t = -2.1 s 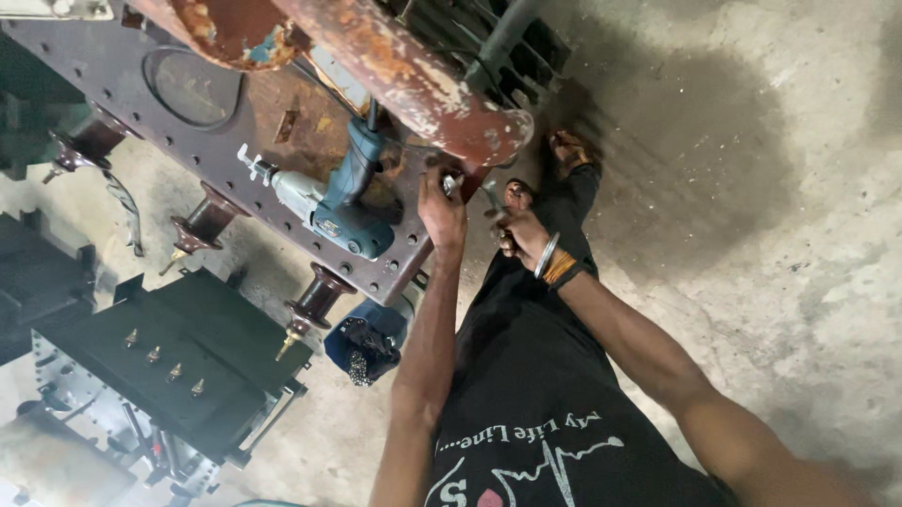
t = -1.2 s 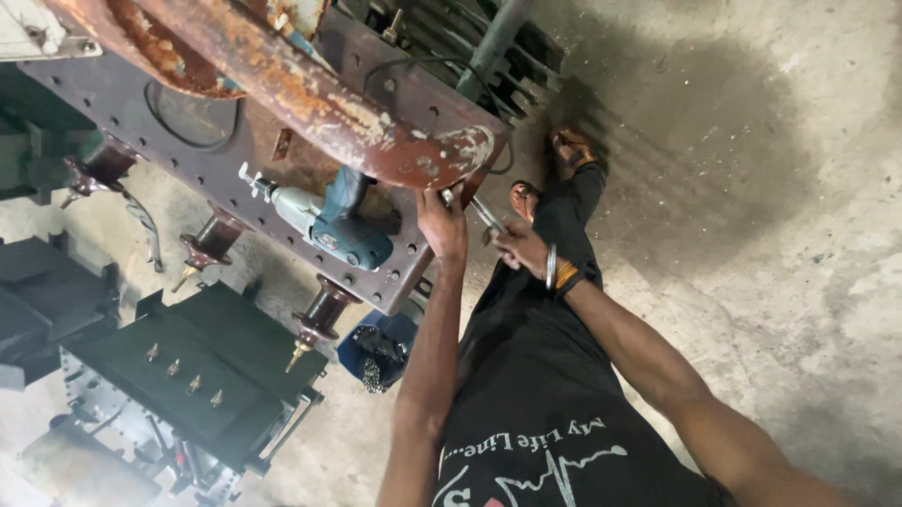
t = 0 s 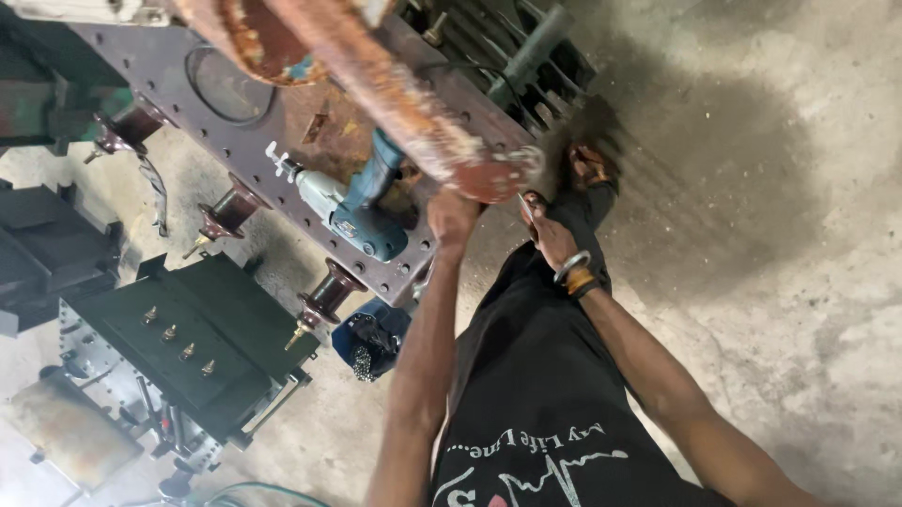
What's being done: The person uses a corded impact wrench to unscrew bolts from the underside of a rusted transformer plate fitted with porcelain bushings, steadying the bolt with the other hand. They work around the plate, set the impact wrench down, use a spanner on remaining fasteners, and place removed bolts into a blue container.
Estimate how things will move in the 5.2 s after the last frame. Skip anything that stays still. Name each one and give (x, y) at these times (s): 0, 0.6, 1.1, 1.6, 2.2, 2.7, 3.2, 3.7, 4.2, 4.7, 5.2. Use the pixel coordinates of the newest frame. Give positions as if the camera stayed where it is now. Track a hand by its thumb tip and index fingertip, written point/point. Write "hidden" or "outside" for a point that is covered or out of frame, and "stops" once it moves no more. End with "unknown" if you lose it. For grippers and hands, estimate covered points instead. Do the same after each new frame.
silver open-ended spanner: (528, 213) (573, 244) (565, 217) (513, 221) (483, 209) (460, 212) (460, 210) (473, 213) (570, 270) (669, 445) (788, 320)
long silver ring spanner: hidden hidden hidden (415, 173) (415, 195) (451, 179) (461, 187) (428, 154) (455, 326) (614, 498) (768, 322)
left hand: (482, 179)/(472, 173) (448, 215)/(445, 220) (448, 220)/(445, 201) (432, 179)/(437, 171) (431, 182)/(439, 173) (432, 172)/(427, 164) (438, 182)/(438, 171) (404, 159)/(415, 148) (425, 285)/(445, 266) (513, 317)/(528, 314) (657, 150)/(669, 161)
right hand: (512, 204)/(510, 215) (558, 270)/(552, 275) (532, 234)/(524, 249) (483, 227)/(470, 238) (472, 215)/(469, 235) (473, 209)/(468, 235) (468, 211)/(464, 240) (473, 207)/(468, 230) (528, 250)/(511, 263) (619, 366)/(598, 380) (665, 343)/(651, 356)

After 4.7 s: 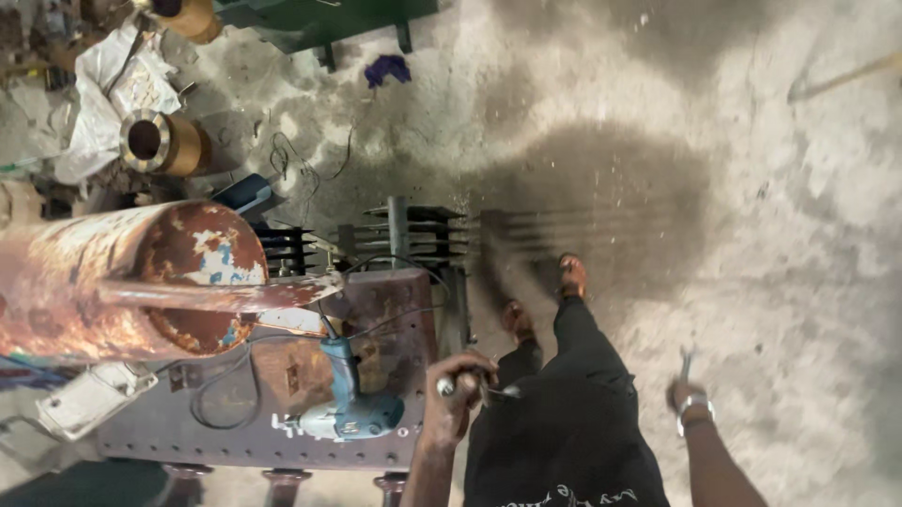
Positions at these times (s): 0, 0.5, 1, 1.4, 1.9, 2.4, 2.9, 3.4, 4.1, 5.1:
silver open-ended spanner: (685, 373) (653, 246) (627, 140) outside outside outside stops
long silver ring spanner: (479, 389) (500, 256) (407, 98) outside outside outside outside stops
left hand: (475, 377)/(492, 369) (470, 219)/(483, 217) (462, 97)/(461, 90) outside outside outside outside outside outside outside
right hand: (649, 359)/(650, 385) (663, 313)/(664, 331) (631, 165)/(629, 175) (570, 55)/(568, 65) outside outside outside outside outside outside

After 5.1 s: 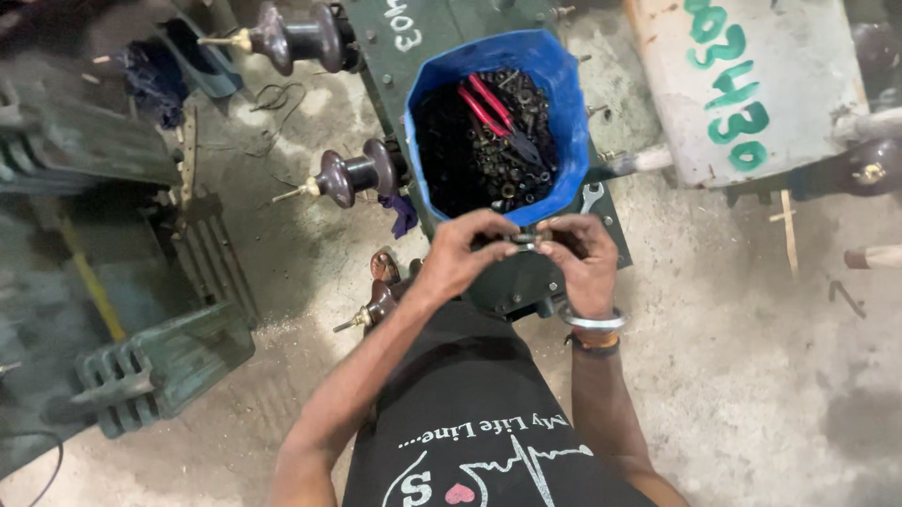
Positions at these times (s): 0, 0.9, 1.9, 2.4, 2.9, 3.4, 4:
small dark bolt with nut: (524, 241) (472, 314) outside outside outside hidden hidden
left hand: (513, 248)/(510, 228) (470, 333)/(458, 308) outside outside outside (13, 489)/(11, 478) (51, 499)/(43, 473)
right hand: (543, 244)/(558, 226) (509, 288)/(480, 307) outside outside outside outside outside

